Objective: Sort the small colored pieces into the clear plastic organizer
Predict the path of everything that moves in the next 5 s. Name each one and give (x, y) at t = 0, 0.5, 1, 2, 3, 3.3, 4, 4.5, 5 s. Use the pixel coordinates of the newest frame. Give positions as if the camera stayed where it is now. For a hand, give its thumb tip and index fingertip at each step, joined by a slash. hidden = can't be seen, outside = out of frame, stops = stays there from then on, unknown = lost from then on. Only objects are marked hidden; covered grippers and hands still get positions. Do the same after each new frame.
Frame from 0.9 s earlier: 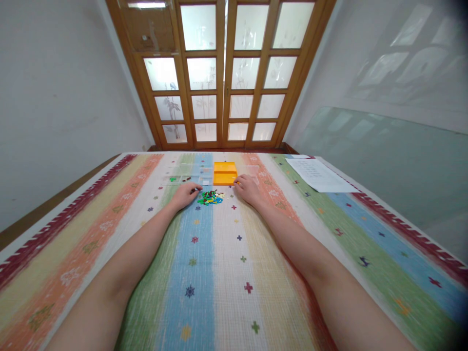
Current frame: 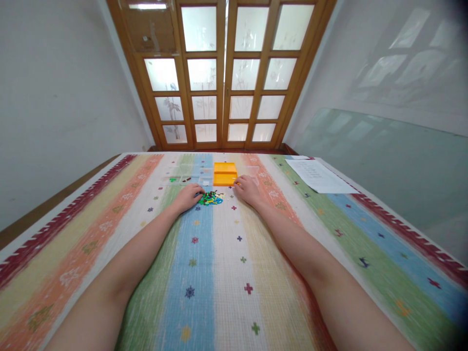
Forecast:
small green piece: (202, 193) (192, 185) (173, 178) hidden hidden hidden hidden hidden hidden
small green piece: hidden hidden hidden (201, 194) (200, 189) (192, 183) (176, 177) (174, 180) hidden
left hand: (202, 196)/(206, 195) (192, 184)/(194, 182) (172, 178)/(173, 174) (200, 195)/(203, 193) (198, 190)/(201, 189) (191, 184)/(194, 182) (177, 178)/(178, 173) (174, 181)/(172, 172) (177, 182)/(175, 172)

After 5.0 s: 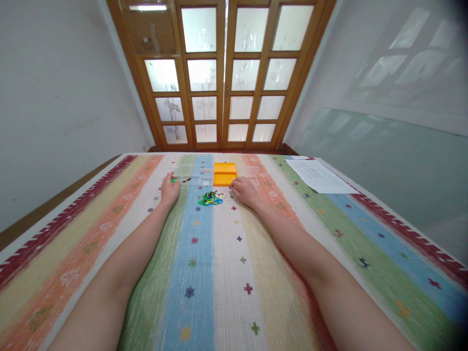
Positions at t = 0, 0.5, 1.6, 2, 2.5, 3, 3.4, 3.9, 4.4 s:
small white piece: hidden (223, 193) (227, 189) (232, 179) (227, 171) (226, 174) (226, 176) (226, 179) hidden
small yellow piece: hidden hidden hidden hidden hidden hidden hidden (210, 198) (212, 189)
left hand: (177, 182)/(175, 173) (182, 183)/(181, 172) (186, 185)/(187, 176) (197, 191)/(202, 187) (202, 195)/(208, 192) (209, 198)/(215, 198) (205, 194)/(209, 194) stops
right hand: (233, 188)/(231, 189) (226, 194)/(225, 196) (230, 191)/(228, 192) (235, 181)/(232, 181) (229, 174)/(226, 174) (229, 177)/(225, 175) (217, 192)/(216, 193) (211, 203)/(211, 203) (214, 191)/(213, 191)

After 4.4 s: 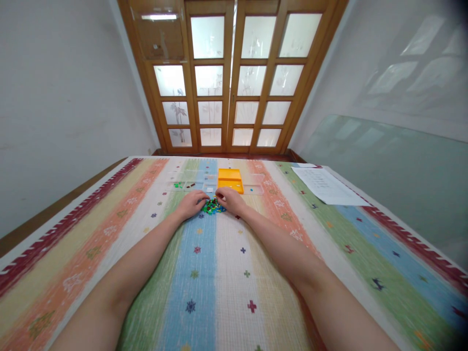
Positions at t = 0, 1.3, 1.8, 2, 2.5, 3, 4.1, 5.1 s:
small yellow piece: (216, 196) (215, 184) hidden hidden hidden hidden hidden hidden
right hand: (218, 198)/(217, 198) (219, 193)/(214, 182) (221, 197)/(219, 198) (221, 201)/(219, 202) (221, 211)/(218, 209) (217, 209)/(214, 210) (221, 195)/(216, 196) (217, 196)/(213, 185)

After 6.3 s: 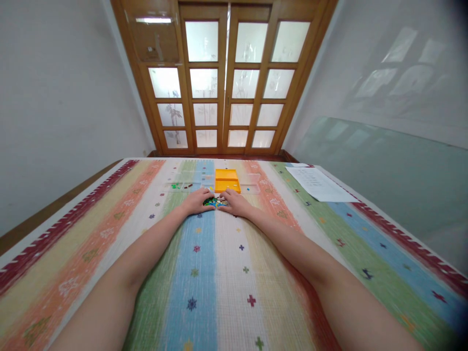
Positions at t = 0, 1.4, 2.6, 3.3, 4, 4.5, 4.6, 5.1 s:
small green piece: hidden (201, 197) (172, 184) hidden hidden hidden hidden hidden
left hand: (215, 209)/(216, 199) (199, 199)/(204, 198) (171, 185)/(171, 182) (183, 186)/(186, 184) (203, 202)/(202, 202) (206, 204)/(207, 203) stops

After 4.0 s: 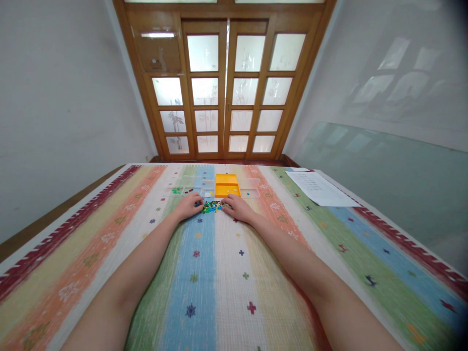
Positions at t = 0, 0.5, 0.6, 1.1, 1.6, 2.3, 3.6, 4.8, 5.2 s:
left hand: (203, 206)/(202, 207) (206, 208)/(207, 208) (207, 208)/(208, 208) (208, 208)/(207, 209) (208, 205)/(208, 207) (196, 193)/(195, 191) (200, 199)/(203, 188) (210, 209)/(210, 210) (207, 203)/(208, 203)

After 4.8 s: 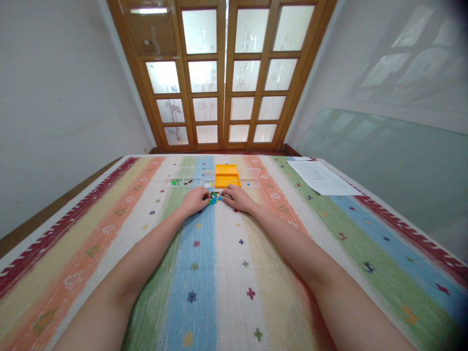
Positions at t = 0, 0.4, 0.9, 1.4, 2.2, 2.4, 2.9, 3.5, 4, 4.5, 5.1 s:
small yellow piece: (209, 196) (207, 190) (202, 174) (203, 177) (208, 184) (208, 184) hidden hidden hidden hidden hidden
small yellow piece: hidden hidden hidden hidden hidden hidden hidden hidden (218, 197) (218, 197) (215, 186)
left hand: (210, 200)/(210, 201) (207, 194)/(208, 194) (202, 175)/(203, 175) (203, 178)/(204, 177) (201, 180)/(204, 174) (201, 180)/(204, 175) (214, 194)/(215, 195) (214, 203)/(219, 201) (215, 203)/(217, 202) (214, 201)/(218, 203) (214, 190)/(216, 190)

